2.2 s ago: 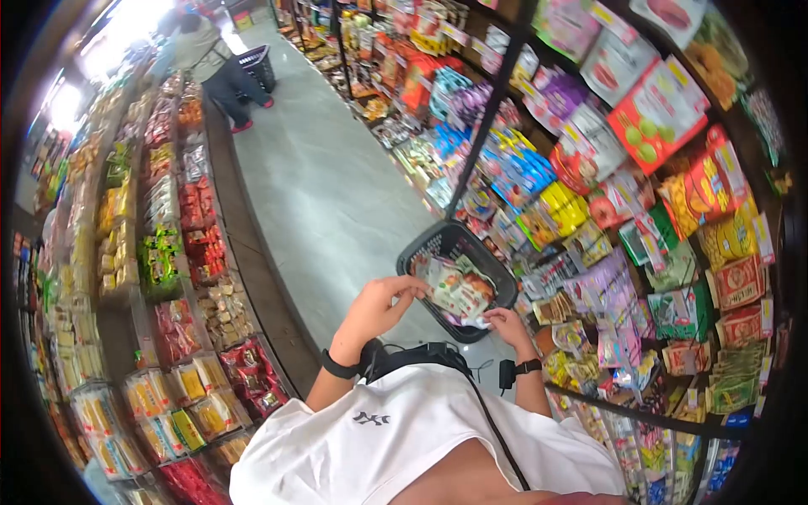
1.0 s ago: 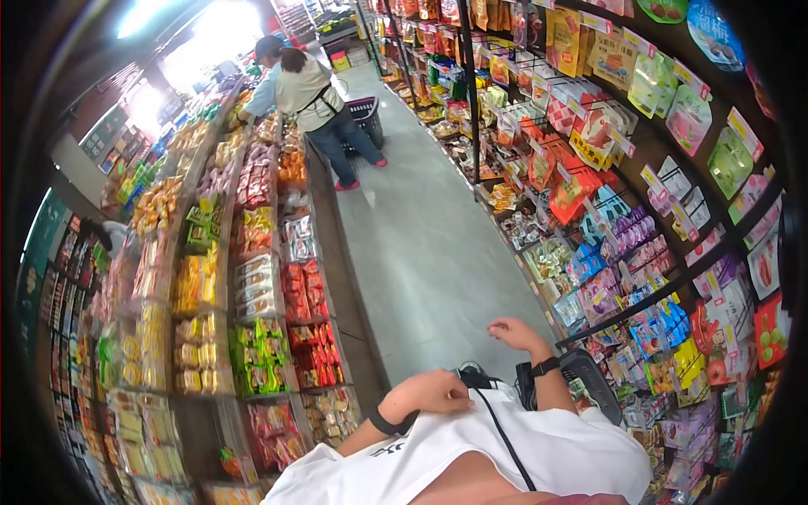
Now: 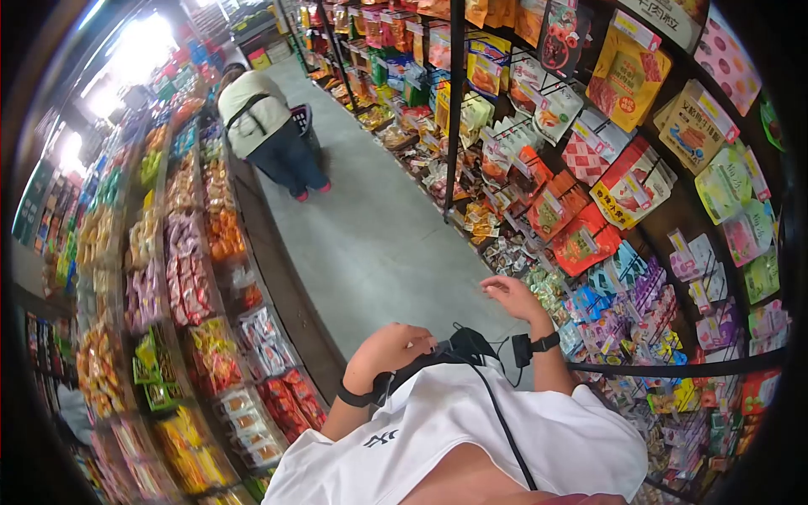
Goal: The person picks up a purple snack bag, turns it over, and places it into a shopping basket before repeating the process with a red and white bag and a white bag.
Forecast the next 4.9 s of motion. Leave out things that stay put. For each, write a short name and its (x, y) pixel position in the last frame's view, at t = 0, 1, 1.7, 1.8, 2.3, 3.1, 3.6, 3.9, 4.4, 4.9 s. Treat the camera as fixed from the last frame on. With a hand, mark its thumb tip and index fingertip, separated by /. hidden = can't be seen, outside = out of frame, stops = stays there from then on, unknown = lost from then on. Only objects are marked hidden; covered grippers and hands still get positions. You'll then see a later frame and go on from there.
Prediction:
white chicken-feet snack bag: (557, 110) (550, 104) (522, 115) (517, 120) (523, 195) (596, 334) (647, 375) (646, 416) outside outside
left hand: (430, 346)/(432, 344) (439, 146)/(443, 152) (420, 137)/(423, 142) (424, 138)/(427, 143) (478, 206)/(485, 208) (562, 344)/(557, 344) (612, 354)/(649, 343) (618, 391)/(651, 383) outside outside
right hand: (488, 290)/(484, 286) (553, 124)/(559, 130) (543, 141)/(542, 144) (540, 147)/(539, 151) (545, 241)/(543, 244) (536, 336)/(578, 367) (594, 402)/(600, 399) (598, 431)/(602, 425) outside outside

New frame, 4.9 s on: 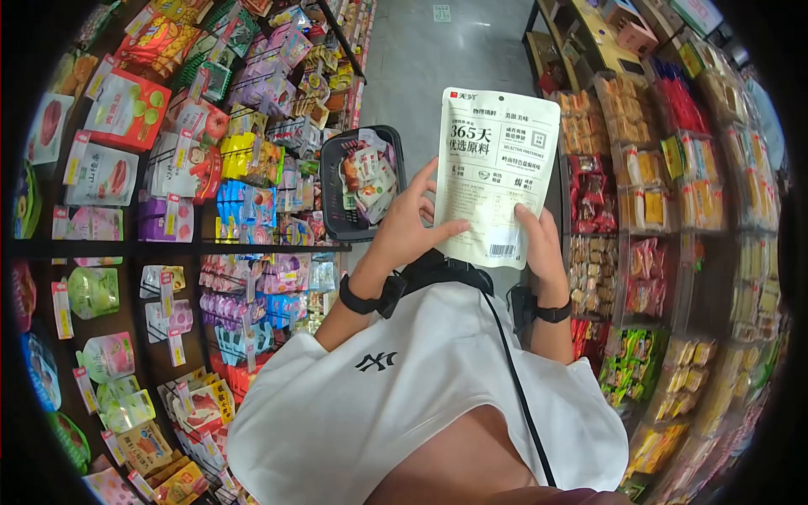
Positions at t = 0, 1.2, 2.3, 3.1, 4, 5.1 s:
white chicken-feet snack bag: (495, 177) (435, 83) (355, 142) (389, 156) (361, 175) (361, 175)
left hand: (465, 227)/(437, 162) (420, 51)/(409, 56) (334, 135)/(328, 131) (409, 161)/(411, 160) (468, 198)/(456, 186) (448, 481)/(434, 481)
right hand: (518, 206)/(503, 198) (449, 36)/(445, 37) (342, 86)/(340, 98) (396, 126)/(391, 133) (409, 244)/(411, 253) (387, 482)/(391, 482)

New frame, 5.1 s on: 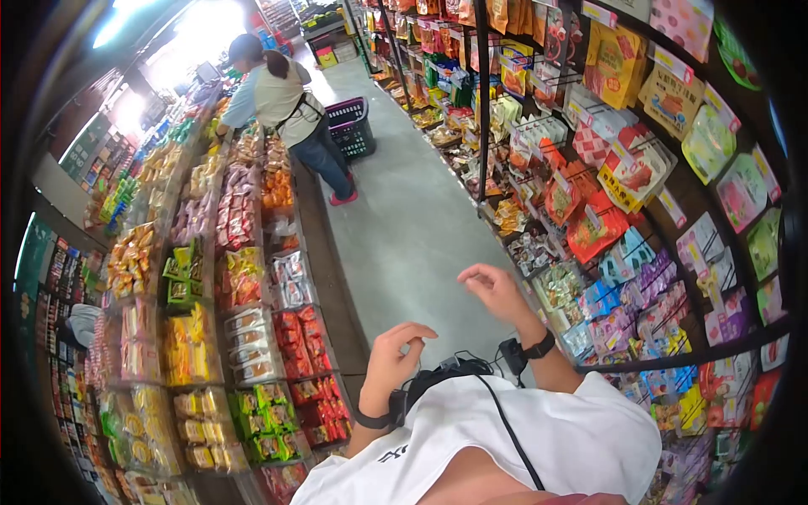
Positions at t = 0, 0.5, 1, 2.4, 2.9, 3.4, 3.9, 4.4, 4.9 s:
red and white roasted chicken-wing snack bag: (547, 83) (547, 83) (547, 83) (530, 82) (490, 79) (448, 113) (415, 186) (396, 275) (440, 410)
left hand: (416, 339)/(432, 335) (396, 220)/(407, 215) (394, 155)/(406, 150) (422, 72)/(429, 73) (422, 75)/(428, 76) (420, 119)/(433, 124) (405, 187)/(411, 193) (400, 251)/(420, 278) (439, 370)/(484, 404)
right hand: (469, 282)/(463, 280) (456, 189)/(452, 190) (479, 150)/(477, 149) (538, 95)/(542, 95) (504, 90)/(508, 94) (454, 138)/(455, 142) (397, 223)/(405, 241) (379, 236)/(416, 274) (409, 368)/(433, 385)

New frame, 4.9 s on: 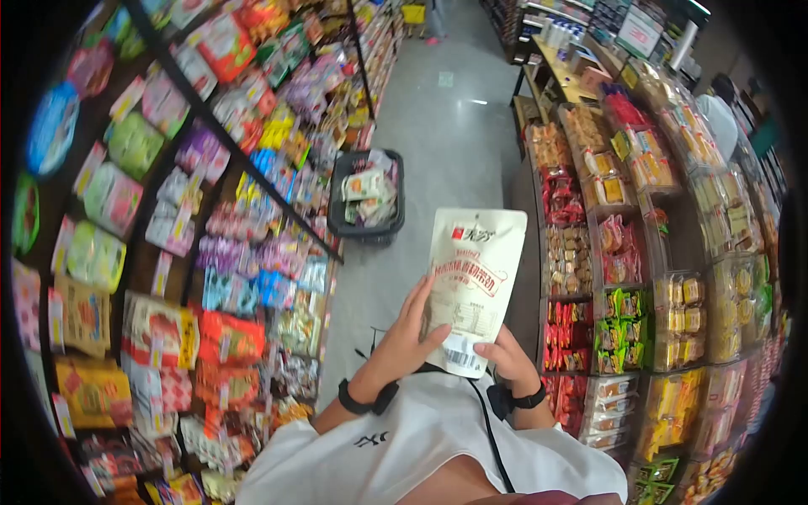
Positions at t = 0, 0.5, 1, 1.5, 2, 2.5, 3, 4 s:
red and white roasted chicken-wing snack bag: (470, 290) (595, 103) (566, 55) outside outside outside outside outside
left hand: (450, 330)/(428, 275) (533, 196)/(509, 147) (535, 151)/(516, 119) (494, 79)/(468, 57) (464, 60)/(435, 45) (470, 34)/(447, 21) (438, 21)/(415, 12) (418, 18)/(405, 19)
right hand: (475, 347)/(462, 320) (550, 204)/(541, 190) (557, 151)/(548, 150) (512, 80)/(505, 82) (475, 52)/(471, 57) (480, 29)/(478, 31) (447, 17)/(445, 19) (421, 19)/(417, 20)

